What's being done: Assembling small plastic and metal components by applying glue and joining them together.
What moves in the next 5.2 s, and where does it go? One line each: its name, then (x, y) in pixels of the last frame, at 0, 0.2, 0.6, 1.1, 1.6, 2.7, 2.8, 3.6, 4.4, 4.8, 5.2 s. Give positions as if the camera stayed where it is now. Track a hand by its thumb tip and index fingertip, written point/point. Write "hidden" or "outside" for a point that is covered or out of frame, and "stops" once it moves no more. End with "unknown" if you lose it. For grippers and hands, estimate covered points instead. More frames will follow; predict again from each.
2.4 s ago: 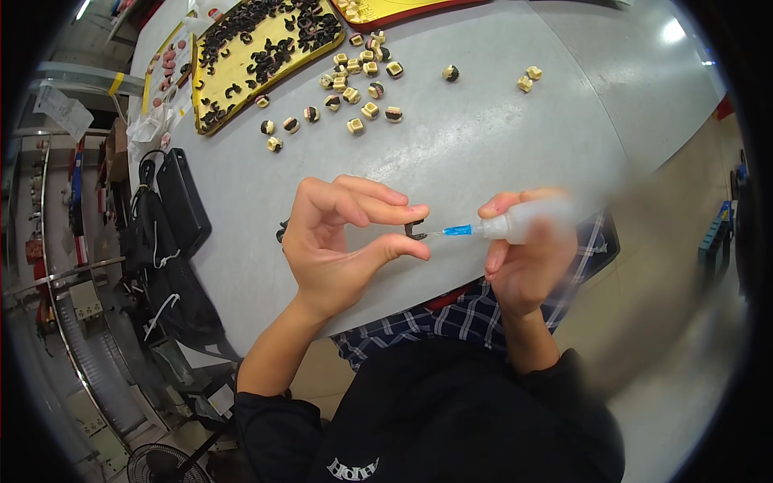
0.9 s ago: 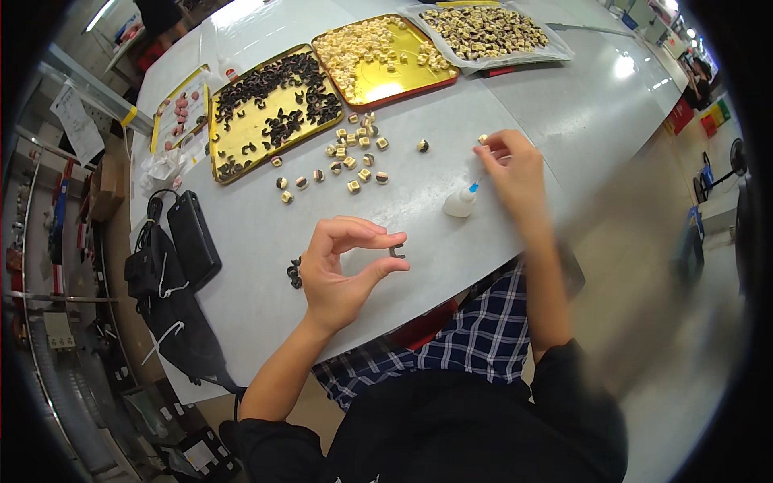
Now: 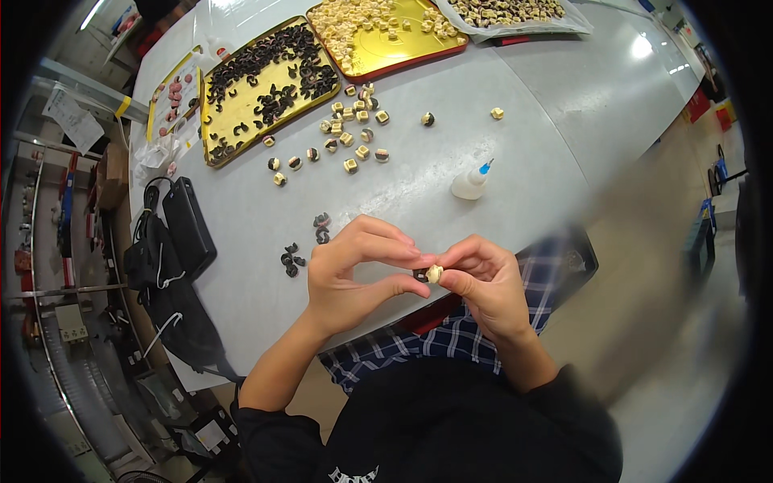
glue bottle with blue needle tip: (471, 182) (471, 182) (471, 182) (471, 182) (471, 182) (471, 182) (471, 182) (471, 182) (463, 185) (483, 182) (496, 195)
black C-shaped clip: (419, 275) (421, 279) (424, 282) (435, 281) (427, 291) (422, 256) (421, 255) hidden hidden hidden hidden
cream plastic bead: (435, 274) (434, 278) (435, 283) (441, 284) (433, 293) (427, 251) (425, 250) (302, 164) stops
black C-shaped clip: (324, 221) (324, 221) (324, 221) (324, 221) (324, 221) (324, 221) (324, 221) (324, 221) (319, 212) (304, 187) (382, 221)
left hand: (423, 290)/(411, 254) (423, 296)/(415, 258) (429, 298)/(427, 254) (428, 300)/(429, 261) (411, 299)/(427, 278) (418, 270)/(418, 240) (418, 270)/(419, 239) (313, 192)/(304, 179) (318, 209)/(315, 206) (307, 188)/(308, 180) (386, 230)/(388, 207)
right hand: (442, 276)/(443, 264) (441, 278)/(441, 265) (438, 286)/(443, 251) (444, 287)/(454, 240) (439, 296)/(448, 249) (444, 244)/(436, 250) (445, 242)/(436, 250) (494, 224)/(518, 210) (464, 194)/(481, 172) (472, 186)/(495, 164) (502, 198)/(500, 171)

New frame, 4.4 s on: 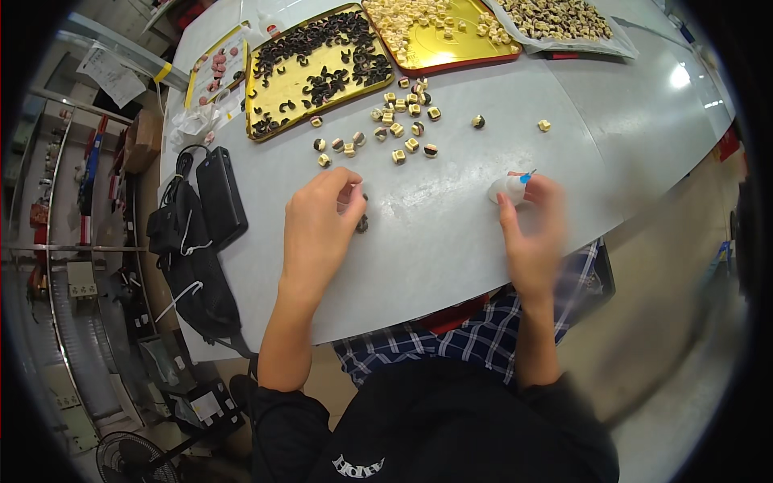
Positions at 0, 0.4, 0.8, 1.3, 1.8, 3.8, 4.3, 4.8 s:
glue bottle with blue needle tip: (507, 190) (528, 190) (541, 205) (552, 217) (541, 227) (531, 232) stops
black C-shaped clip: (364, 197) (354, 169) (428, 213) (459, 227) (457, 230) (462, 238) stops
left hand: (360, 195)/(357, 190) (354, 171)/(355, 163) (428, 224)/(433, 201) (450, 230)/(463, 218) (459, 244)/(462, 224) (467, 254)/(464, 232) (467, 255)/(464, 233) unknown
right hand: (506, 199)/(525, 180) (515, 192)/(539, 174) (543, 208)/(543, 181) (579, 217)/(552, 200) (573, 228)/(547, 208) (565, 238)/(537, 226) stops

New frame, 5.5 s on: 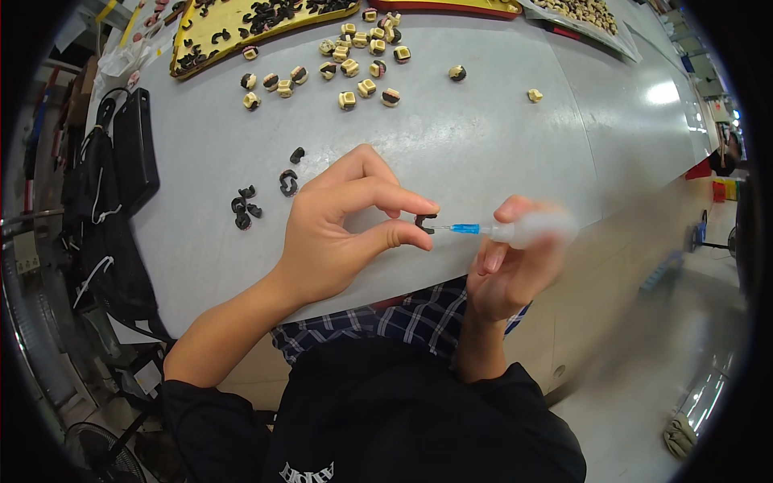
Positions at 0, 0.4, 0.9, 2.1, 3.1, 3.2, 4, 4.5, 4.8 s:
glue bottle with blue needle tip: (531, 229) (533, 231) (551, 215) (501, 162) stops
black C-shaped clip: (423, 223) (420, 226) (406, 232) (395, 186) (427, 280) (428, 280) (436, 276) (439, 277) (435, 285)
cream plastic bead: (534, 95) (534, 95) (534, 95) (532, 97) (447, 287) (448, 286) (450, 283) (451, 283) (448, 290)
left hand: (421, 245)/(428, 210) (421, 248)/(428, 214) (410, 252)/(412, 218) (400, 203)/(403, 174) (421, 302)/(436, 267) (421, 303)/(436, 269) (423, 299)/(442, 260) (422, 280)/(449, 264) (420, 282)/(450, 269)
right hand: (567, 241)/(530, 214) (560, 243)/(527, 211) (580, 224)/(554, 194) (535, 114)/(536, 94) (457, 286)/(462, 250) (453, 289)/(458, 253) (455, 285)/(465, 233) (458, 280)/(485, 248) (454, 287)/(488, 257)

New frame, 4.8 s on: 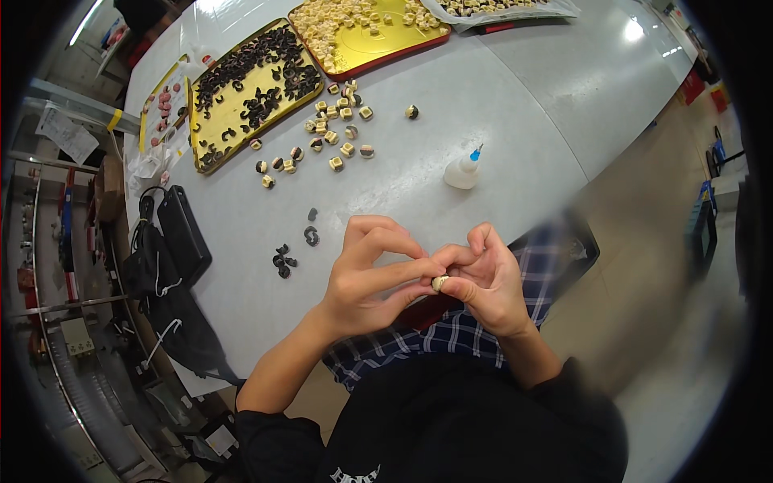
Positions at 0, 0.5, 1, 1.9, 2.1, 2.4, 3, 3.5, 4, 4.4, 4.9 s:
glue bottle with blue needle tip: (461, 173) (461, 173) (461, 173) (461, 173) (461, 173) (468, 170) (474, 175) (485, 179) (488, 176) (504, 167) (491, 173)
black C-shaped clip: (434, 284) (428, 276) (424, 254) hidden hidden hidden hidden hidden hidden hidden hidden
cream plastic bead: (440, 284) (434, 276) (430, 250) (359, 134) stops
black C-shaped clip: (312, 214) (312, 214) (312, 214) (313, 210) (313, 200) (322, 188) hidden hidden hidden (340, 192) (372, 210)
left hand: (425, 286)/(438, 267) (426, 281)/(434, 259) (421, 269)/(420, 239) (316, 217)/(307, 207) (316, 208)/(308, 200) (322, 194)/(319, 193) (349, 198)/(355, 190) (307, 178)/(326, 172) (307, 178)/(322, 164) (344, 202)/(339, 182) (381, 223)/(374, 198)
right hand: (446, 280)/(474, 251) (440, 273)/(467, 247) (446, 243)/(443, 240) (522, 204)/(534, 192) (488, 186)/(517, 157) (460, 176)/(467, 141) (476, 169)/(474, 140) (483, 169)/(488, 131) (494, 167)/(495, 132) (513, 165)/(505, 154) (513, 172)/(486, 147)

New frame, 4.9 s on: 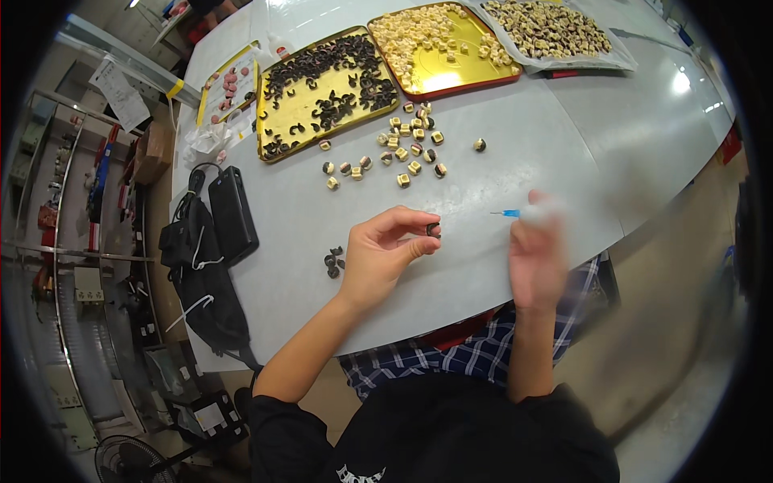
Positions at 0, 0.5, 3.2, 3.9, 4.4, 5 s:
glue bottle with blue needle tip: (541, 215) (537, 235) (531, 239) (530, 244) (540, 232) (511, 191)
black C-shaped clip: (431, 229) (448, 251) (450, 253) (451, 257) (445, 254) (421, 229)
left hand: (438, 243)/(434, 219) (454, 268)/(452, 241) (454, 275)/(453, 246) (453, 280)/(452, 249) (450, 277)/(448, 247) (427, 245)/(424, 217)
right hand: (560, 217)/(540, 190) (556, 231)/(534, 212) (546, 236)/(531, 228) (548, 241)/(530, 231) (559, 234)/(537, 226) (510, 200)/(529, 179)

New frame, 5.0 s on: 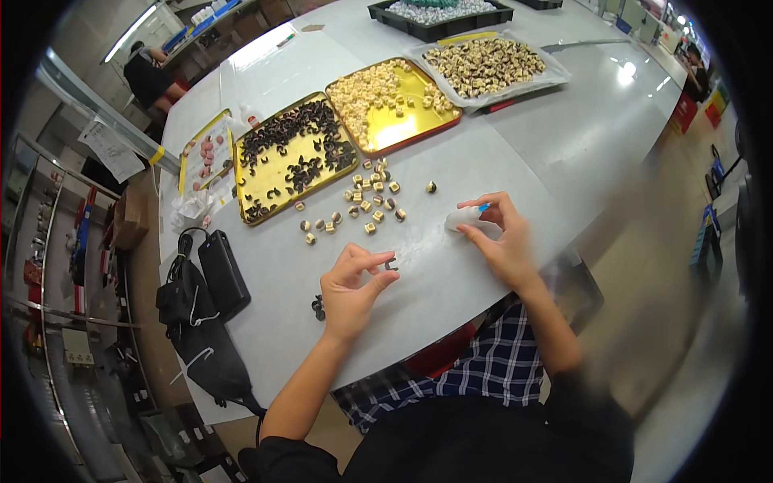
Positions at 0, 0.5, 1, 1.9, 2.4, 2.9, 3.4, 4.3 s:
black C-shaped clip: (390, 264) (391, 255) (385, 254) (427, 304) (434, 312) (439, 309) (436, 309) hidden
cream plastic bead: hidden hidden hidden (447, 300) (443, 312) (444, 309) (442, 310) (418, 235)
left hand: (398, 278)/(392, 255) (398, 267)/(390, 247) (394, 266)/(385, 245) (429, 322)/(428, 294) (434, 327)/(436, 299) (435, 319)/(440, 294) (433, 317)/(439, 297) (348, 278)/(339, 272)
right hand: (465, 228)/(478, 206) (484, 135)/(480, 127) (440, 104)/(440, 101) (448, 305)/(448, 291) (445, 314)/(440, 289) (449, 310)/(446, 277) (448, 310)/(448, 280) (475, 256)/(491, 230)

